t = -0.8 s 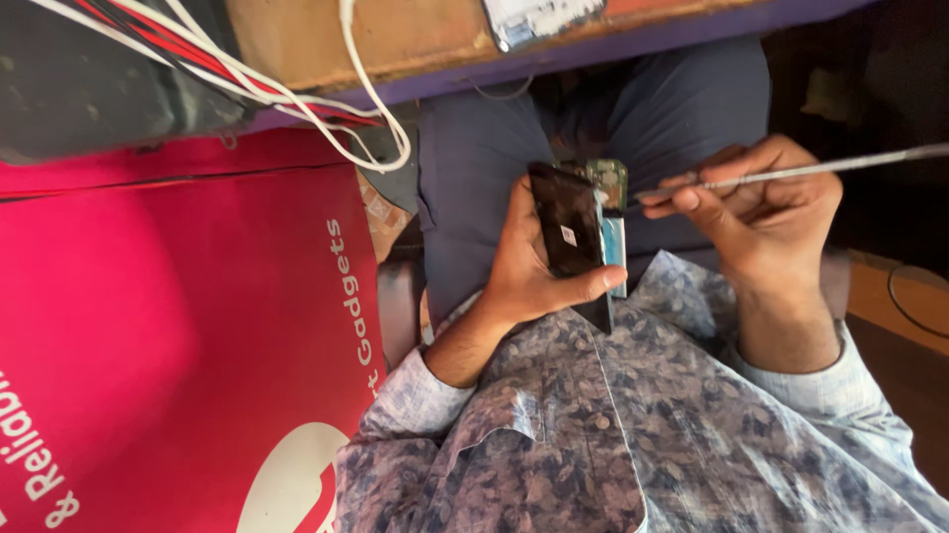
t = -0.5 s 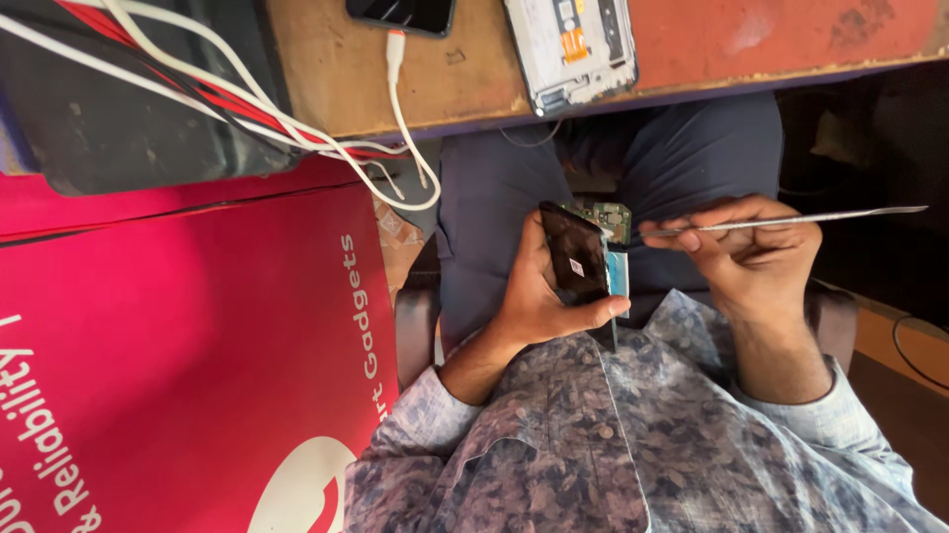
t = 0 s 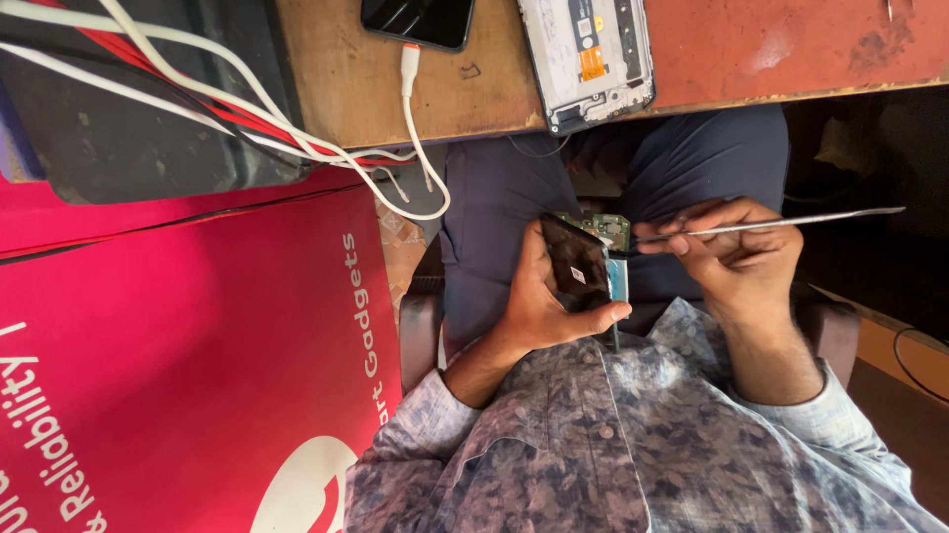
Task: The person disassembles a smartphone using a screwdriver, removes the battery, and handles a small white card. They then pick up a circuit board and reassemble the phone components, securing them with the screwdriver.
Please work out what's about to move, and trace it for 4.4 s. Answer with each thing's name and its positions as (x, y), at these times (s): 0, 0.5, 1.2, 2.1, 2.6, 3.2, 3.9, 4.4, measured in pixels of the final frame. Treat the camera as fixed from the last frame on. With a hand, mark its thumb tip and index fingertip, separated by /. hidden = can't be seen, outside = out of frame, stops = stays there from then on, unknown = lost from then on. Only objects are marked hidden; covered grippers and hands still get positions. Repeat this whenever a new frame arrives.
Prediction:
opened smartphone with black screen and exposed circuit board: (589, 275) (585, 288) (606, 328) (617, 341) (610, 333) (599, 321) (611, 336) (616, 345)
long thin metal pry tool: (771, 224) (781, 243) (770, 348) (790, 331) (809, 316) (821, 289) (838, 295) (796, 364)
left hand: (620, 315)/(581, 229) (613, 318)/(581, 238) (632, 364)/(604, 275) (647, 390)/(615, 293) (638, 377)/(609, 289) (625, 359)/(596, 272) (634, 379)/(610, 285) (640, 391)/(619, 294)
right hand: (678, 232)/(691, 225) (678, 252)/(689, 239) (704, 310)/(716, 306) (706, 318)/(714, 315) (720, 315)/(736, 295) (874, 317)/(847, 314) (794, 275)/(796, 281) (739, 343)/(745, 329)

